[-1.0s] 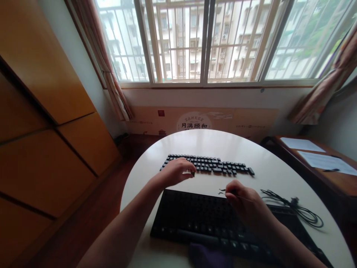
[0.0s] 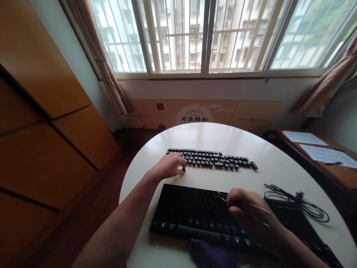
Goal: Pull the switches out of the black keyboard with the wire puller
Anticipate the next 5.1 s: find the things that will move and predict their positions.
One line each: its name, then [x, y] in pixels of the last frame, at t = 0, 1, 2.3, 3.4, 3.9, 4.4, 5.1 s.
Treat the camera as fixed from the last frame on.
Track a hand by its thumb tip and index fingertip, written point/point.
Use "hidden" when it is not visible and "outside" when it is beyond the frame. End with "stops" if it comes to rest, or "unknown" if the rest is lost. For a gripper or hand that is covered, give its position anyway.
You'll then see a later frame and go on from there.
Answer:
wire keycap puller: [237, 203] [237, 204] [221, 207] [232, 193] [229, 197] [220, 207] [213, 226]
small black keycap: [184, 170] [180, 164] stops
small black keycap: hidden hidden [198, 210] [190, 172] [185, 164] stops
left hand: [182, 172]/[184, 171] [179, 165]/[179, 162] [209, 186]/[202, 186] [188, 174]/[190, 174] [183, 166]/[184, 166] [208, 183]/[207, 183] [211, 189]/[210, 191]
right hand: [229, 208]/[230, 209] [228, 208]/[230, 208] [217, 205]/[216, 210] [225, 194]/[226, 197] [220, 198]/[222, 200] [211, 206]/[212, 213] [200, 230]/[207, 231]

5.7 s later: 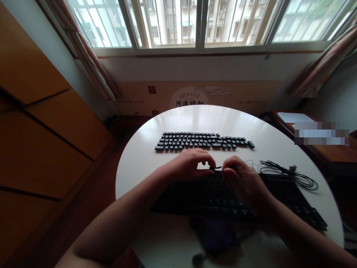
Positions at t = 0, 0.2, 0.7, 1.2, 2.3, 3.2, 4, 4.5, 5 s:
wire keycap puller: [230, 169] [227, 171] [234, 166] [235, 166] [216, 198] [224, 173] [229, 170] [233, 182] [227, 192]
small black keycap: [213, 168] [211, 169] [191, 154] [186, 146] stops
small black keycap: hidden hidden hidden hidden hidden [213, 171] [189, 148] stops
left hand: [212, 173]/[214, 170] [212, 175]/[213, 171] [190, 157]/[191, 157] [185, 150]/[185, 149] [211, 175]/[210, 172] [210, 174]/[213, 171] [188, 150]/[189, 149] [206, 168]/[207, 165] [212, 179]/[214, 172]
right hand: [223, 170]/[224, 173] [219, 173]/[220, 175] [225, 167]/[226, 171] [227, 168]/[227, 171] [206, 207]/[210, 205] [216, 175]/[219, 176] [221, 172]/[222, 174] [224, 183]/[225, 189] [216, 198]/[222, 202]

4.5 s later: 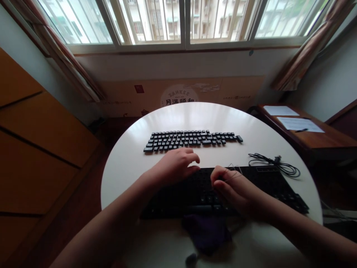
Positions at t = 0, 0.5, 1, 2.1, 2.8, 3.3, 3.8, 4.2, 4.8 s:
wire keycap puller: [222, 179] [217, 190] [231, 174] [242, 172] [243, 176] [230, 184] [226, 199] [245, 181] [249, 176]
small black keycap: hidden hidden [211, 177] [189, 151] [185, 146] stops
small black keycap: hidden hidden hidden hidden hidden hidden hidden [221, 183] [224, 171]
left hand: [196, 167]/[197, 164] [203, 178]/[205, 170] [206, 177]/[209, 170] [188, 154]/[190, 153] [184, 149]/[184, 147] [216, 170]/[211, 171] [214, 165]/[211, 170] [216, 162]/[213, 167] [223, 175]/[223, 171]
right hand: [213, 182]/[215, 187] [206, 198]/[213, 200] [229, 175]/[228, 179] [234, 174]/[234, 177] [236, 177]/[235, 179] [224, 186]/[223, 191] [215, 206]/[220, 206] [247, 177]/[242, 182] [240, 175]/[237, 177]

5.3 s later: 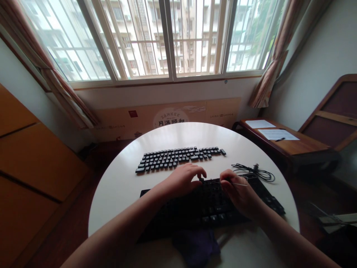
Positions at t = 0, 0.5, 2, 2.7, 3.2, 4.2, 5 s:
wire keycap puller: [230, 182] [229, 184] [220, 192] [224, 197] [222, 178] [219, 171] [222, 171]
small black keycap: [201, 180] [183, 169] [181, 163] stops
small black keycap: hidden hidden hidden [206, 208] [210, 181] [189, 170] [184, 161]
left hand: [200, 184]/[206, 181] [180, 172]/[182, 171] [204, 185]/[201, 184] [205, 185]/[203, 183] [206, 187]/[210, 180] [188, 172]/[191, 172] [184, 164]/[184, 163]
right hand: [221, 182]/[221, 184] [220, 184]/[220, 187] [212, 194]/[215, 203] [219, 196]/[220, 203] [219, 176]/[219, 181] [212, 172]/[213, 175] [215, 172]/[215, 175]

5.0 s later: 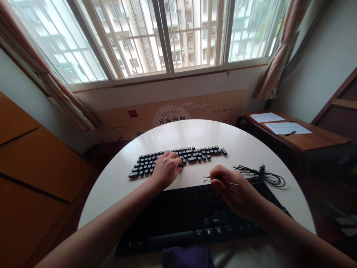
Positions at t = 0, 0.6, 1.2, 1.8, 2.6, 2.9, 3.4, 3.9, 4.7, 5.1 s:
wire keycap puller: [220, 179] [225, 198] [221, 214] [229, 198] [235, 197] [237, 199] [240, 196] [235, 196] [251, 191] [247, 186]
small black keycap: hidden hidden hidden [206, 200] [192, 176] [187, 166] stops
long black keycap: hidden hidden hidden hidden hidden hidden hidden hidden [223, 195] [230, 188]
left hand: [180, 168]/[181, 166] [204, 193]/[204, 186] [206, 196]/[209, 188] [205, 194]/[207, 194] [190, 177]/[192, 177] [186, 169]/[188, 169] [188, 161]/[188, 158] [214, 189]/[217, 184] [215, 186]/[218, 183] [225, 195]/[227, 194]
right hand: [210, 182]/[212, 184] [215, 204]/[218, 212] [209, 223]/[217, 227] [223, 199]/[224, 203] [225, 199]/[226, 202] [229, 202]/[229, 204] [233, 194]/[232, 200] [226, 205]/[229, 213] [259, 185]/[251, 191] [240, 190]/[239, 191]

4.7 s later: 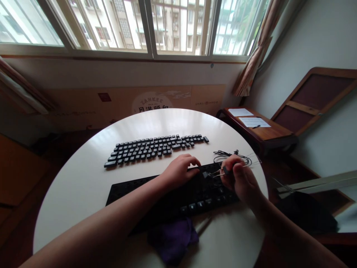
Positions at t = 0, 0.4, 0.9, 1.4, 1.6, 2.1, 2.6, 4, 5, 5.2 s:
wire keycap puller: [228, 170] [225, 165] [232, 162] [234, 164] [236, 166] [233, 174] [232, 183] [241, 177] [264, 168] [260, 169]
long black keycap: [205, 175] [211, 169] [185, 147] [180, 150] [180, 150] [179, 150] [179, 150] hidden hidden hidden
small black keycap: hidden hidden hidden hidden hidden hidden [220, 188] [193, 154] [197, 142] hidden
left hand: [197, 170]/[199, 167] [206, 176]/[208, 175] [180, 150]/[182, 148] [177, 152]/[177, 153] [176, 152]/[176, 151] [210, 176]/[212, 175] [209, 175]/[213, 175] [193, 156]/[195, 154] [192, 142]/[194, 142] [204, 155]/[206, 157]
right hand: [235, 163]/[228, 170] [220, 168]/[219, 171] [226, 162]/[224, 165] [229, 164]/[228, 167] [233, 166]/[231, 169] [230, 173]/[230, 180] [230, 192]/[231, 192] [235, 178]/[233, 181] [259, 161]/[255, 170] [259, 163]/[251, 168]

